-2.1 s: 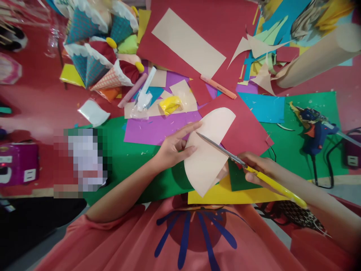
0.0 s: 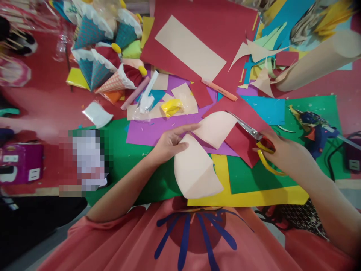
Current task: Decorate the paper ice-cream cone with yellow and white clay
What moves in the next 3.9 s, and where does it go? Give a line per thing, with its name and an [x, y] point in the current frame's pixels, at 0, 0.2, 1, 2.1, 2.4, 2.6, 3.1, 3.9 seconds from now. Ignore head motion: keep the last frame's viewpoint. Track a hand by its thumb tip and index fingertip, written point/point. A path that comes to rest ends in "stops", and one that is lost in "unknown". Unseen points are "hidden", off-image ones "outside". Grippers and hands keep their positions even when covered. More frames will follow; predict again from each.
scissors with yellow and red handles: hidden hidden [271, 145] [258, 132] [267, 125] [271, 125] stops
small beige fan-shaped paper piece: [217, 128] [221, 140] [227, 124] [211, 134] [212, 134] [207, 132] [208, 132] [205, 128]
large beige curved paper piece: [195, 172] [193, 174] [162, 31] [212, 77] stops
orange marker pen: [219, 90] [219, 90] [219, 90] [219, 90] [219, 90] [230, 96] [264, 104] [232, 137]
left hand: [194, 144]/[199, 127] [196, 148]/[205, 136] [185, 78]/[183, 65] [196, 128]/[203, 126] [199, 131]/[201, 126] [198, 127]/[196, 122] [211, 141]/[211, 126] [216, 146]/[214, 138]

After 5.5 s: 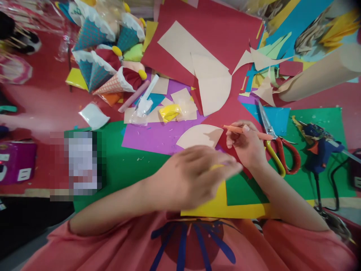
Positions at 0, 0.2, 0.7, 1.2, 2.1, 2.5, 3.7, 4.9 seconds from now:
small beige fan-shaped paper piece: [201, 138] [204, 138] [208, 143] [205, 146] [205, 148] [205, 148] [205, 148] [205, 145]
orange marker pen: [249, 132] [252, 129] [249, 126] [246, 132] [237, 134] [239, 136] [237, 135] [241, 135]
left hand: [208, 171]/[222, 162] [207, 152]/[219, 144] [206, 154]/[216, 139] [206, 157]/[211, 143] [203, 155]/[213, 142] [203, 155]/[212, 141] [202, 154]/[211, 142] [202, 151]/[209, 137]
right hand: [241, 124]/[234, 126] [245, 119]/[239, 124] [241, 116]/[232, 120] [230, 126]/[227, 128] [223, 127]/[225, 135] [224, 128]/[224, 135] [223, 129]/[225, 137] [226, 128]/[226, 134]

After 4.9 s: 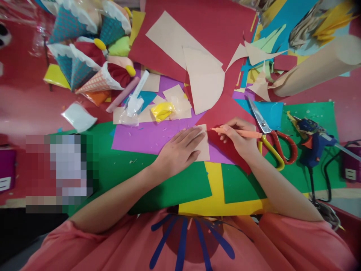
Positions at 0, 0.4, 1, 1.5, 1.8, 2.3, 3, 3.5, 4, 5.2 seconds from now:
small beige fan-shaped paper piece: [200, 144] [200, 144] [200, 144] [198, 140] [198, 140] [199, 139] [199, 138] stops
orange marker pen: [237, 132] [230, 133] [236, 133] [229, 136] [230, 137] [235, 135] [230, 140] [235, 137] [230, 141] [236, 139]
left hand: [198, 150]/[205, 135] [199, 150]/[204, 134] [198, 149]/[203, 133] [197, 146]/[201, 129] [197, 146]/[201, 129] [197, 145]/[200, 128] [197, 146]/[200, 127] [196, 145]/[199, 124] stops
right hand: [222, 125]/[222, 132] [216, 129]/[217, 135] [219, 129]/[222, 137] [214, 132]/[214, 136] [214, 134]/[216, 139] [218, 130]/[219, 137] [214, 136]/[219, 143] [218, 133]/[219, 141] [214, 136]/[217, 143] [219, 138]/[221, 145]

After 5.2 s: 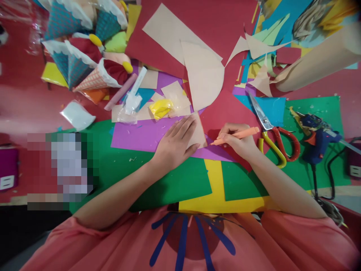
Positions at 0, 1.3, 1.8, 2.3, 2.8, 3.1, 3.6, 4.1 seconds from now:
small beige fan-shaped paper piece: [197, 133] [204, 148] [204, 148] [204, 148] [204, 148] [203, 141] stops
left hand: [199, 145]/[198, 121] [200, 157]/[209, 145] [201, 157]/[209, 144] [201, 156]/[208, 144] [201, 155]/[208, 144] [196, 146]/[205, 133] stops
right hand: [219, 135]/[221, 142] [219, 124]/[225, 134] [217, 124]/[223, 134] [218, 124]/[224, 134] [218, 131]/[225, 139] [221, 124]/[224, 134] [216, 127]/[218, 134] [216, 130]/[222, 139]

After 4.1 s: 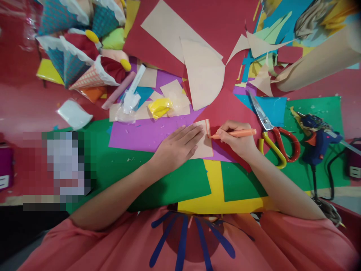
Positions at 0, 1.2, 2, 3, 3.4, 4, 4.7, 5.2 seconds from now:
small beige fan-shaped paper piece: [202, 142] [201, 136] [201, 136] [201, 136] [201, 136] [207, 149] stops
right hand: [216, 130]/[222, 139] [215, 130]/[223, 138] [220, 128]/[225, 139] [218, 137]/[228, 145] [224, 131]/[227, 139] [218, 123]/[219, 132] [218, 126]/[219, 135] [217, 126]/[218, 134]

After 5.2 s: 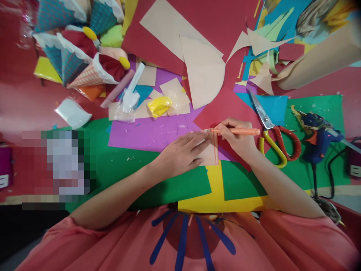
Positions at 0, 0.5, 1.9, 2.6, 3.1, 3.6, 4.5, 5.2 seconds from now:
small beige fan-shaped paper piece: [206, 148] [206, 143] [203, 137] [204, 138] [204, 138] [203, 136] [202, 135] [201, 134]
left hand: [203, 158]/[211, 140] [202, 154]/[208, 133] [201, 151]/[202, 128] [202, 151]/[203, 128] [202, 152]/[203, 128] [201, 149]/[202, 125] stops
right hand: [217, 125]/[218, 133] [220, 121]/[219, 129] [217, 123]/[216, 130] [212, 126]/[215, 135] [214, 128]/[219, 139] [213, 127]/[214, 134] [220, 127]/[220, 136] [213, 131]/[218, 143]

